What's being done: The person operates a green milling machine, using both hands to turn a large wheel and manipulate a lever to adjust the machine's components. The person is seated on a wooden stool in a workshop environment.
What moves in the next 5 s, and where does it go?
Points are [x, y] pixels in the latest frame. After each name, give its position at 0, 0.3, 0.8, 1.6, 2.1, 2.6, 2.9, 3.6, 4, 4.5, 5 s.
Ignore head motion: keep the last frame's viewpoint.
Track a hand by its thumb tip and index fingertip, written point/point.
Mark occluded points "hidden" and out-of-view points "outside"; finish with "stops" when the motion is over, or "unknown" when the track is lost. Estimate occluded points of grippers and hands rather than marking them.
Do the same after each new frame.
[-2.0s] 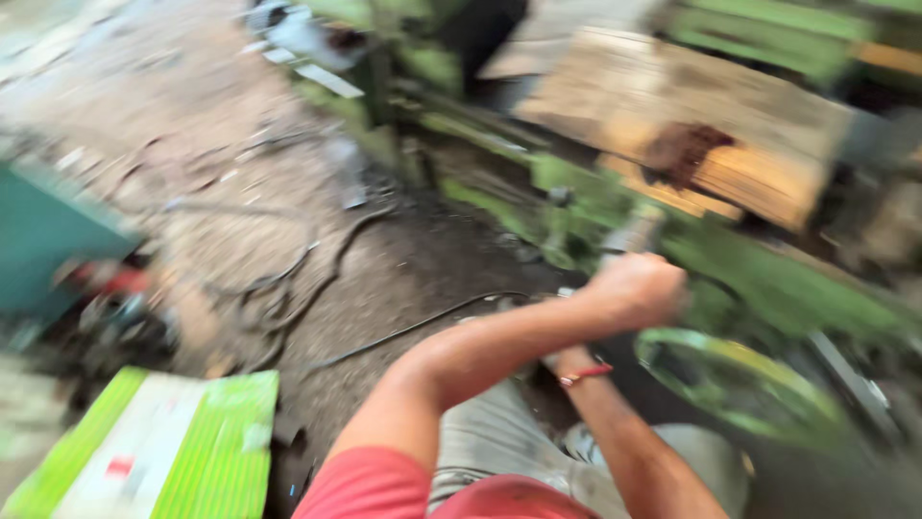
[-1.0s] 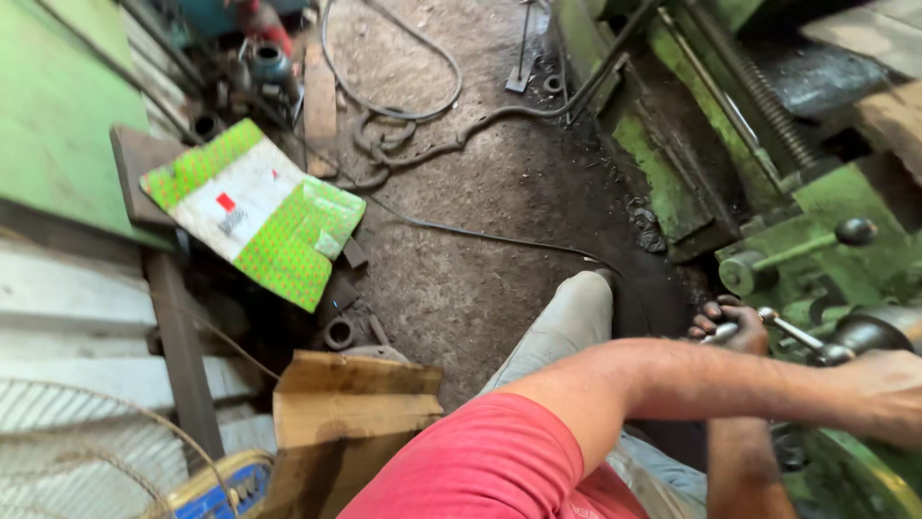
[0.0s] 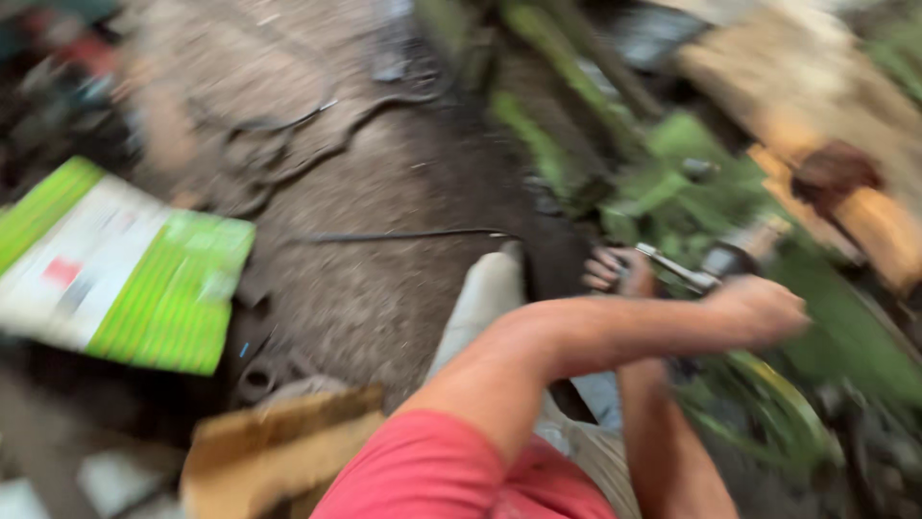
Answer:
steel ball-ended crank handle: [694, 280] [719, 275] [737, 288] [730, 279] [724, 282] [728, 292] [724, 283] [708, 315] [732, 298] [757, 272] [757, 290]
left hand: [777, 326]/[771, 329] [775, 337]/[767, 340] [730, 234]/[732, 231] [747, 221]/[723, 239] [760, 234]/[739, 251] [759, 247]/[751, 258] [749, 253]/[753, 249] [871, 284]/[837, 302] [913, 306]/[865, 311] [896, 304]/[866, 295] [771, 292]/[730, 268]
right hand: [613, 246]/[620, 265] [655, 231]/[657, 230] [783, 304]/[725, 294] [721, 300]/[726, 307] [703, 283]/[704, 291] [711, 281]/[711, 286] [697, 278]/[705, 285] [660, 267]/[665, 259] [670, 250]/[657, 259] [721, 245]/[711, 257] [782, 314]/[755, 286]

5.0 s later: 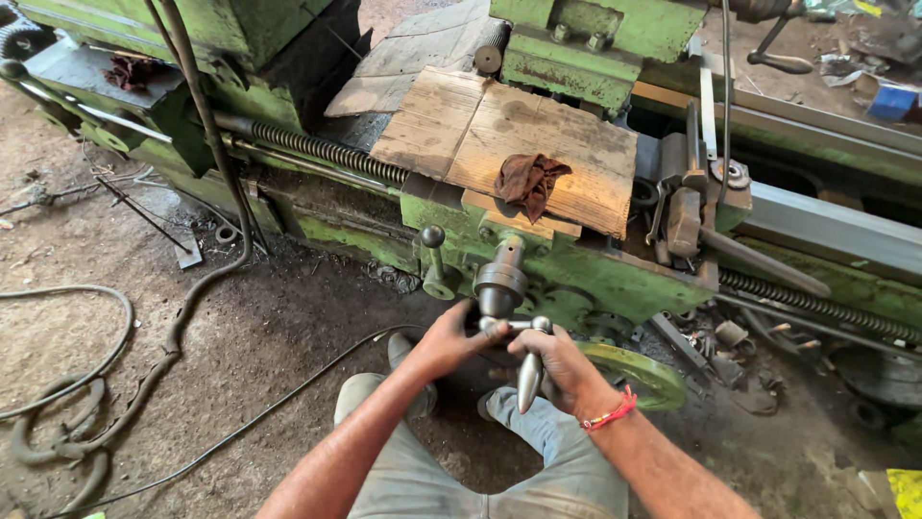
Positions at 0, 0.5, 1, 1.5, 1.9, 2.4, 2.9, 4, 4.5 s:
steel ball-ended crank handle: [498, 326] [498, 325] [504, 348] [489, 319] [486, 321] [483, 319] [500, 325] [481, 340] [466, 325]
crumpled brown rag: [529, 182] [529, 182] [529, 182] [529, 182] [533, 177] [539, 159] [541, 167] stops
stained brown cardboard sheet: [510, 147] [510, 147] [510, 147] [510, 147] [513, 139] [519, 121] [534, 140] stops
left hand: [505, 324]/[482, 312] [510, 339]/[469, 314] [487, 330]/[464, 308] [500, 266]/[485, 260] [511, 190]/[511, 179] [515, 172]/[516, 165] [515, 306]/[507, 315] [551, 311]/[525, 321] [550, 328]/[532, 327]
right hand: [515, 342]/[494, 325] [526, 367]/[510, 341] [514, 366]/[496, 345] [505, 347]/[506, 323] [506, 349]/[507, 333] [501, 345]/[503, 332] [488, 330]/[489, 335] [446, 351]/[439, 363] [431, 339]/[424, 341]

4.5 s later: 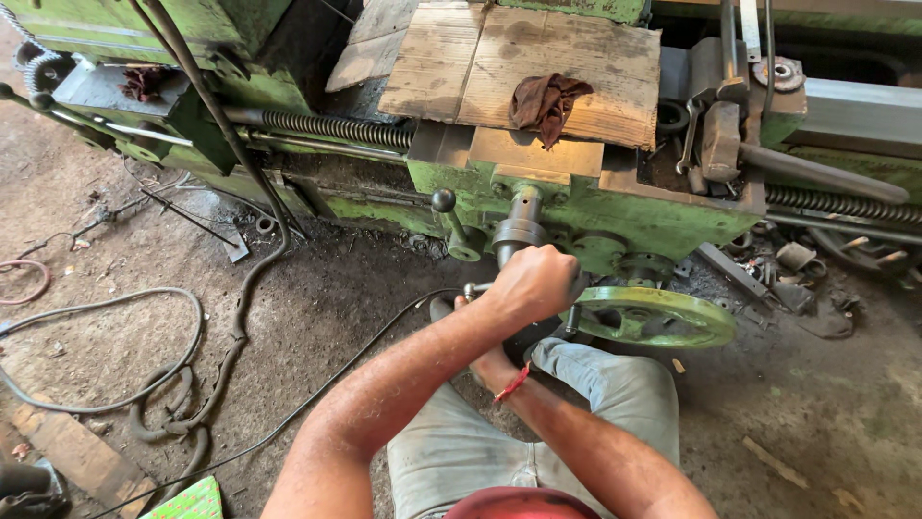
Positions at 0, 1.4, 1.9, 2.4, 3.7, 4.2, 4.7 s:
left hand: [578, 281]/[559, 283] [455, 251]/[468, 255] [466, 231]/[453, 261] [495, 225]/[482, 251] [588, 254]/[566, 269] [583, 290]/[579, 293] [588, 299]/[585, 304]
right hand: [462, 307]/[456, 309] [525, 285]/[520, 300] [524, 282]/[513, 293] [526, 281]/[503, 279] [491, 278]/[471, 279] [484, 274]/[471, 274] [483, 270]/[475, 281]

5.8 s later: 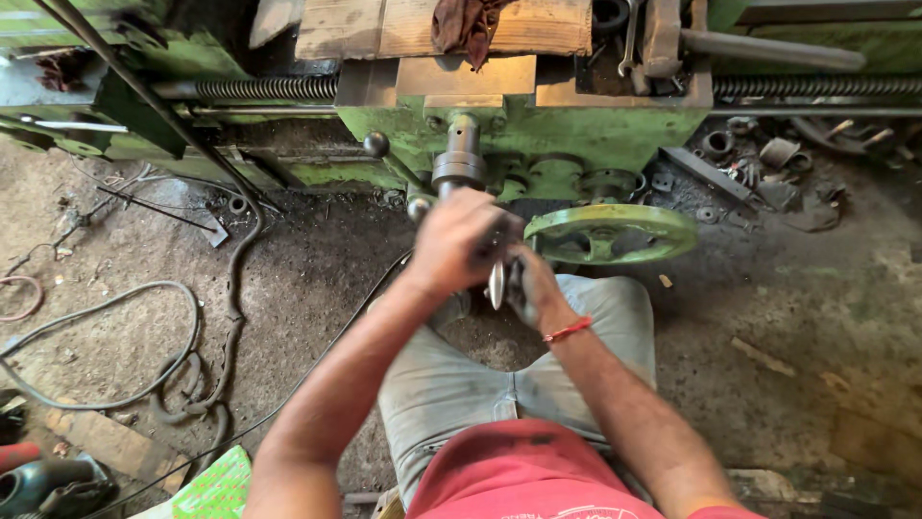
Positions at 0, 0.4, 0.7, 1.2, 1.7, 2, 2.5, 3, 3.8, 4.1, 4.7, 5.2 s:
steel ball-ended crank handle: [461, 242] [459, 226] [458, 234] [448, 249] [439, 264] [442, 243] [431, 222] [449, 212] [450, 201] [429, 186] [423, 212] [424, 198]
left hand: [505, 230]/[494, 224] [463, 179]/[449, 206] [495, 189]/[469, 205] [529, 199]/[508, 200] [509, 199]/[481, 211] [523, 217]/[502, 214] [547, 225]/[534, 219] [414, 176]/[412, 176] [438, 169]/[437, 196] [419, 156]/[423, 166] [435, 201]/[422, 207] [451, 193]/[450, 207]
right hand: [507, 247]/[493, 242] [469, 253]/[471, 256] [448, 256]/[456, 264] [421, 248]/[422, 260] [428, 253]/[433, 270] [415, 252]/[424, 271] [350, 232]/[350, 252] [501, 201]/[484, 218] [457, 200]/[459, 210] [524, 174]/[524, 186] [615, 153]/[607, 165] [560, 147]/[557, 160]

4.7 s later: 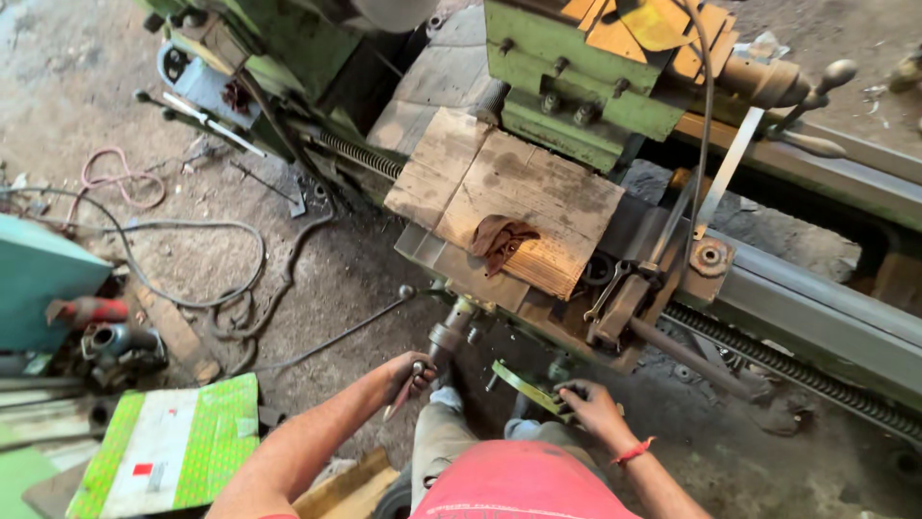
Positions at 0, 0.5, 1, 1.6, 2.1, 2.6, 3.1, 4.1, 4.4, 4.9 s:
left hand: [435, 365]/[424, 370] [446, 365]/[443, 371] [457, 367]/[425, 364] [471, 379]/[423, 369] [430, 370]/[422, 369] [426, 394]/[407, 356] [425, 388]/[422, 387] [452, 394]/[446, 393] [406, 369]/[409, 358] [404, 366]/[386, 370]
right hand: [561, 390]/[556, 390] [522, 379]/[520, 380] [509, 378]/[508, 380] [516, 384]/[515, 386] [516, 388]/[515, 389] [492, 380]/[493, 376] [470, 386]/[469, 381] [455, 375]/[456, 378] [405, 364]/[410, 371] [420, 387]/[424, 376]

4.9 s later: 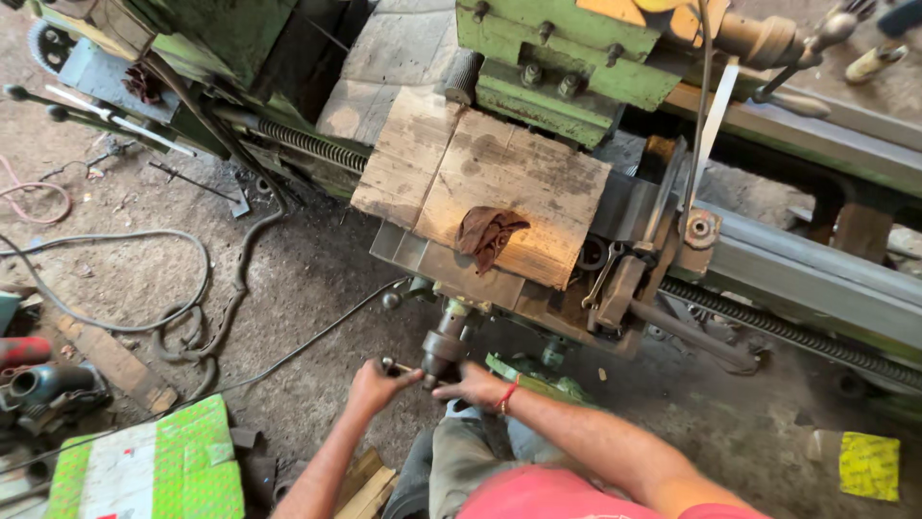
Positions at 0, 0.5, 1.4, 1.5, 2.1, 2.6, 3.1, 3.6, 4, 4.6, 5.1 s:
steel ball-ended crank handle: [424, 378] [436, 385] [435, 383] [431, 378] [438, 382] [445, 388] [432, 382] [428, 381] [440, 382] [436, 370] [433, 376]
crumpled brown rag: [490, 235] [490, 235] [490, 235] [490, 235] [495, 216] [510, 204] stops
left hand: [419, 376]/[398, 382] [440, 366]/[434, 396] [448, 383]/[436, 359] [447, 383]/[436, 358] [453, 380]/[449, 383] [460, 382]/[461, 380] [439, 379]/[445, 386] [424, 361]/[422, 392] [486, 388]/[475, 390] [404, 367]/[395, 356] [440, 389]/[438, 392]
right hand: [439, 394]/[438, 380] [484, 381]/[482, 383] [428, 388]/[430, 385] [423, 394]/[431, 393] [499, 236]/[491, 223] [462, 314]/[470, 313] [426, 387]/[435, 388] [477, 388]/[477, 391] [483, 379]/[483, 378] [488, 393]/[488, 395] [494, 399]/[494, 398]

